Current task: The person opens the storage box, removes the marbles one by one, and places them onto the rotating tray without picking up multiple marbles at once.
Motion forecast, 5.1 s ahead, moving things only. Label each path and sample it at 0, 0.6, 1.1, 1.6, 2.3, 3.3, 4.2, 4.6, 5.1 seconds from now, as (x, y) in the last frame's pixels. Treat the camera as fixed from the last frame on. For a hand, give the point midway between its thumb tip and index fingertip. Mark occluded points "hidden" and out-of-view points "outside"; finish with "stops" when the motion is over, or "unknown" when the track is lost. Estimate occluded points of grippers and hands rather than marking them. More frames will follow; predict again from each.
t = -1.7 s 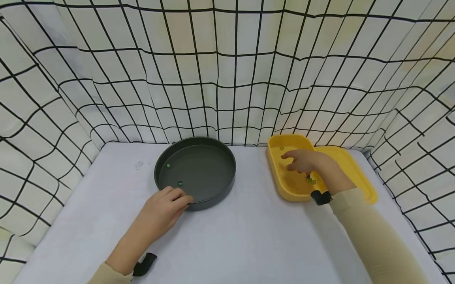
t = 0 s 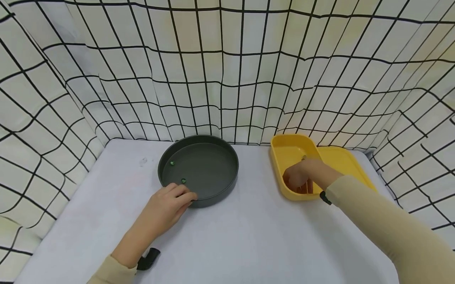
yellow-green glass marble: hidden hidden hidden (293, 167) (258, 171) (223, 177) (213, 184) (169, 168) (169, 168)
right hand: (280, 189) (295, 171) (293, 176) (279, 168) (246, 173) (213, 177) (205, 183) (206, 184) (219, 178)

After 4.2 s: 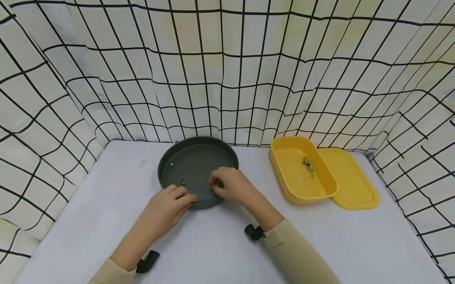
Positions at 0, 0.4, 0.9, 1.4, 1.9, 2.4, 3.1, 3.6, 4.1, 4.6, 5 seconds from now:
yellow-green glass marble: (214, 185) (169, 168) stops
right hand: (205, 185) (206, 185) (219, 179) (262, 169) (282, 169) (285, 169) (286, 174) (286, 175) (286, 174) (280, 166) (260, 165)

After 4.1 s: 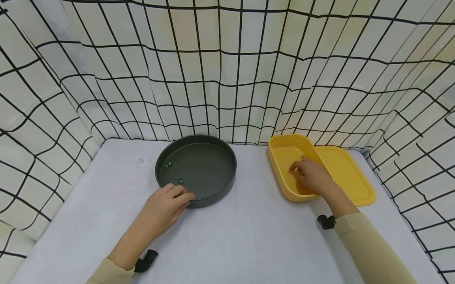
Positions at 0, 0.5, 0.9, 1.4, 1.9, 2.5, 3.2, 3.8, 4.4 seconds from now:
green glass marble: hidden hidden hidden hidden hidden (216, 176) (212, 185) (198, 194) (198, 194)
right hand: (283, 172) (277, 164) (258, 163) (232, 165) (213, 170) (204, 173) (203, 172) (209, 170) (207, 170)

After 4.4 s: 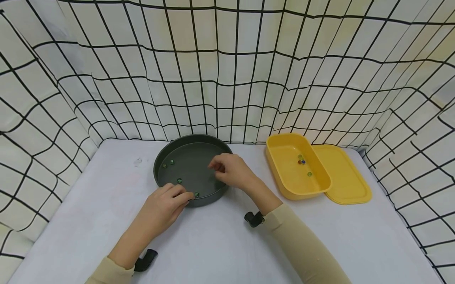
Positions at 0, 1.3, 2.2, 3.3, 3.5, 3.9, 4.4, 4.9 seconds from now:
light green glass marble: hidden (214, 172) (194, 188) (194, 188) (194, 188) (194, 188) hidden hidden
right hand: (205, 170) (200, 170) (225, 162) (269, 159) (275, 161) (278, 162) stops

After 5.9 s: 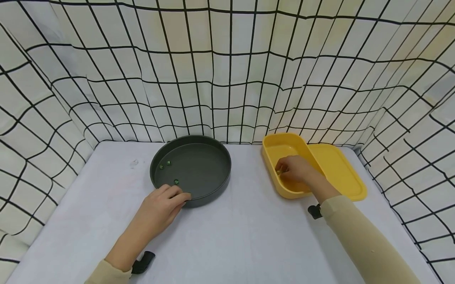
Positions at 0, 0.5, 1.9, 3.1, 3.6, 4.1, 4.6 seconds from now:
reddish-brown glass marble: (282, 168) (278, 170) (268, 161) (258, 156) (276, 165) (277, 166) (261, 157)
right hand: (269, 173) (266, 173) (257, 161) (251, 156) (268, 165) (269, 166) (254, 157)

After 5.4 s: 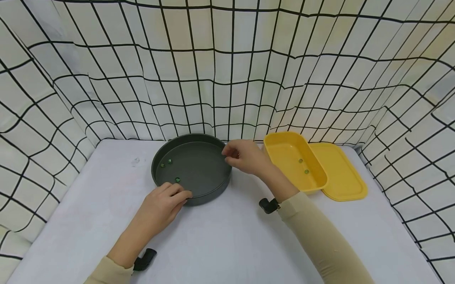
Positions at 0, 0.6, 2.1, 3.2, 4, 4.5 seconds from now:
reddish-brown glass marble: (225, 157) (202, 161) (197, 167) hidden hidden hidden
right hand: (217, 157) (193, 162) (188, 166) (259, 151) (272, 164) (268, 173)

